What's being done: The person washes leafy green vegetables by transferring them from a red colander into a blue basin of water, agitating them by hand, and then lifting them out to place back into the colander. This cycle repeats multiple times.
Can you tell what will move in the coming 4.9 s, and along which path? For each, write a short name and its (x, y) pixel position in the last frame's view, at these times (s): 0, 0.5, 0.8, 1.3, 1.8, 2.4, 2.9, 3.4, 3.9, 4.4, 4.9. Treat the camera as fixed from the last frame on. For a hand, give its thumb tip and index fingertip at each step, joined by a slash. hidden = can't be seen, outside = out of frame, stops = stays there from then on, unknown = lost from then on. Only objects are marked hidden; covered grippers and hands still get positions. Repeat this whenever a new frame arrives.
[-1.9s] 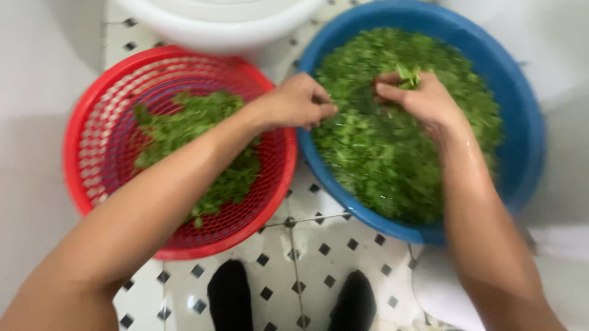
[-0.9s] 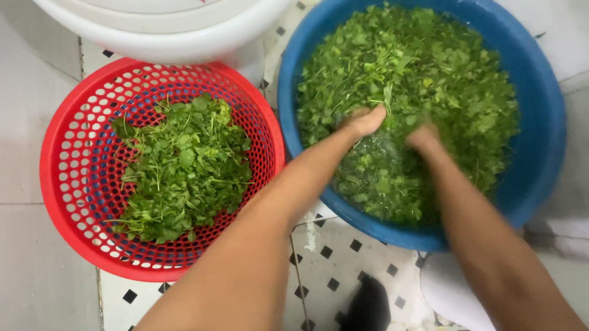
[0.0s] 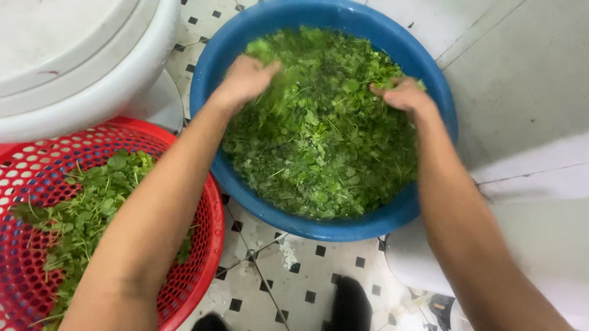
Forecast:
loose wet leafy greens: (320, 106) (315, 115) (319, 112) (327, 112) (321, 117) (306, 152) stops
bunch of leafy greens: hidden hidden hidden hidden (314, 122) (379, 36) (364, 81) (295, 88) (50, 220) (61, 256) (77, 239)
left hand: (279, 69)/(260, 77) (288, 149)/(280, 116) (319, 125)/(311, 109) (295, 103)/(269, 88) (313, 102)/(311, 118) outside/(294, 28) (288, 123)/(275, 109) (197, 125)/(209, 115) (20, 245)/(20, 216) (47, 305)/(51, 258) (60, 284)/(76, 273)
right hand: (369, 92)/(394, 76) (320, 141)/(326, 115) (326, 116)/(325, 110) (362, 102)/(392, 94) (299, 130)/(314, 138) (414, 14)/(407, 13) (380, 75)/(376, 77) (321, 80)/(308, 78) (63, 230)/(25, 207) (93, 255)/(63, 234) (96, 204)/(74, 187)

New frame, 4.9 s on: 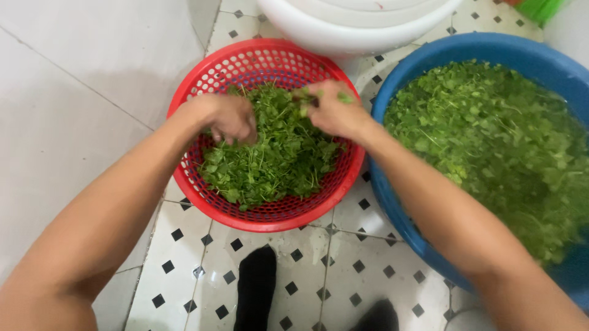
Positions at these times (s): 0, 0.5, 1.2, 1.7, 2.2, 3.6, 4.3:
loose wet leafy greens: (492, 152) (492, 152) (484, 154) (540, 133) (542, 161) (552, 160) (504, 169)
left hand: (249, 143)/(254, 145) (468, 125)/(457, 138) (465, 146)/(467, 114) (530, 125)/(519, 93) (516, 114)/(496, 111) (518, 129)/(494, 113) (503, 163)/(478, 177)
right hand: (305, 111)/(301, 90) (509, 129)/(499, 129) (497, 165)/(512, 163) (550, 135)/(561, 136) (580, 179)/outside (557, 194)/(565, 195) (468, 182)/(457, 180)

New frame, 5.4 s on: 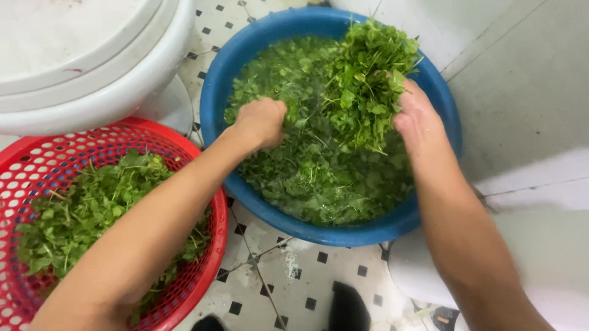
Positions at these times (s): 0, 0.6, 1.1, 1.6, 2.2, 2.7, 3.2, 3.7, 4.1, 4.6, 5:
loose wet leafy greens: (318, 147) (318, 147) (318, 147) (318, 147) (318, 147) (318, 147) (326, 115) (327, 113) (330, 87) (333, 111) (330, 131)
bunch of leafy greens: (370, 83) (352, 81) (156, 159) (79, 213) (81, 219) (101, 239) hidden hidden hidden hidden hidden
left hand: (272, 132)/(276, 119) (259, 138)/(275, 120) (65, 221)/(87, 200) (34, 265)/(34, 238) (40, 267)/(55, 248) (87, 207)/(100, 201) (277, 98)/(254, 67) (309, 95)/(298, 98) (323, 89)/(317, 77) (287, 88)/(281, 84) (282, 157)/(274, 144)
right hand: (385, 69)/(378, 70) (376, 66)/(367, 71) (187, 171)/(171, 148) (104, 190)/(112, 154) (136, 192)/(135, 197) (123, 171)/(114, 163) (366, 81)/(391, 68) (331, 97)/(353, 110) (340, 88)/(342, 76) (391, 116)/(404, 109) (370, 164)/(376, 163)

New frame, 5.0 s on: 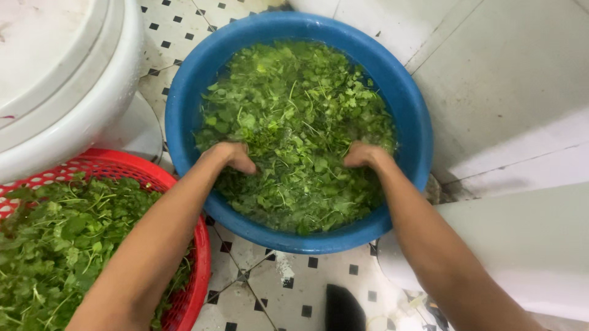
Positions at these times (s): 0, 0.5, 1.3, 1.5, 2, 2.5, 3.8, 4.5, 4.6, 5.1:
loose wet leafy greens: (299, 138) (301, 145) (296, 133) (296, 137) (296, 162) (258, 138) stops
bunch of leafy greens: hidden hidden hidden (298, 125) (303, 108) (341, 32) (241, 109) outside outside (22, 289)
left hand: (252, 174)/(243, 160) (317, 176)/(308, 154) (255, 116)/(216, 102) (267, 109)/(239, 117) (300, 73)/(300, 81) (238, 28)/(262, 36) (111, 212)/(121, 226) outside outside outside
right hand: (346, 164)/(353, 161) (307, 178)/(310, 157) (341, 113)/(371, 85) (323, 113)/(346, 118) (290, 114)/(297, 113) (370, 12)/(384, 8) (266, 99)/(248, 69) (2, 269)/outside (15, 284)/outside (83, 224)/(54, 215)

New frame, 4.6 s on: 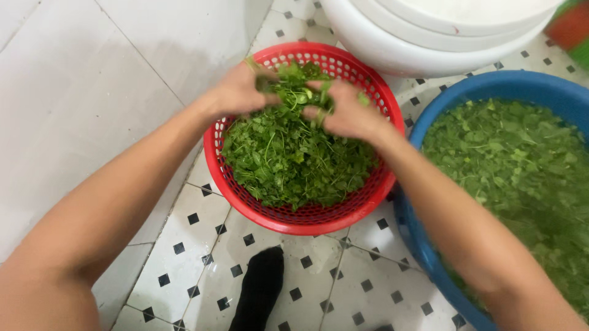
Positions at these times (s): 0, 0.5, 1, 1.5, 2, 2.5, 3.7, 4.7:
loose wet leafy greens: (515, 184) (515, 184) (515, 184) (515, 184) (507, 214) (509, 211) (501, 225) (549, 242)
bunch of leafy greens: (291, 99) (300, 118) (308, 133) hidden hidden hidden hidden hidden
left hand: (275, 102)/(277, 84) (248, 135)/(259, 133) (316, 92)/(320, 83) (478, 145)/(463, 154) (530, 150)/(483, 127) (552, 185)/(518, 178) (437, 229)/(456, 200) (510, 216)/(498, 186)
right hand: (309, 113)/(308, 88) (353, 120)/(348, 101) (357, 117)/(349, 97) (497, 143)/(487, 134) (584, 217)/outside (506, 188)/(512, 201) (458, 271)/(475, 254) (542, 281)/(531, 263)

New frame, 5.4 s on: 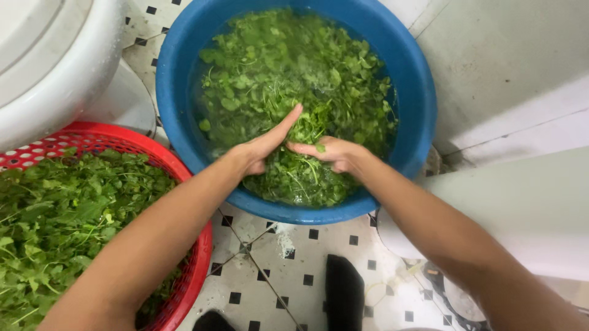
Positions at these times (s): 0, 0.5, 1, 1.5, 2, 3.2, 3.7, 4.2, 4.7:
loose wet leafy greens: (299, 97) (271, 125) (271, 125) (271, 125) (271, 125) (271, 125) (271, 125) (291, 86) (286, 72)
bunch of leafy greens: (302, 133) (340, 30) (328, 42) (305, 47) (29, 209) outside (8, 268) hidden hidden
left hand: (298, 107)/(290, 117) outside (260, 132)/(269, 92) (211, 113)/(222, 109) outside outside (36, 179)/(55, 175) (251, 115)/(247, 117) (247, 15)/(222, 1)
right hand: (291, 147)/(307, 153) (338, 28)/(342, 11) (329, 40)/(330, 35) (315, 58)/(314, 44) (74, 215)/(20, 178) outside (84, 153)/(81, 148) (306, 116)/(311, 112) (321, 6)/outside

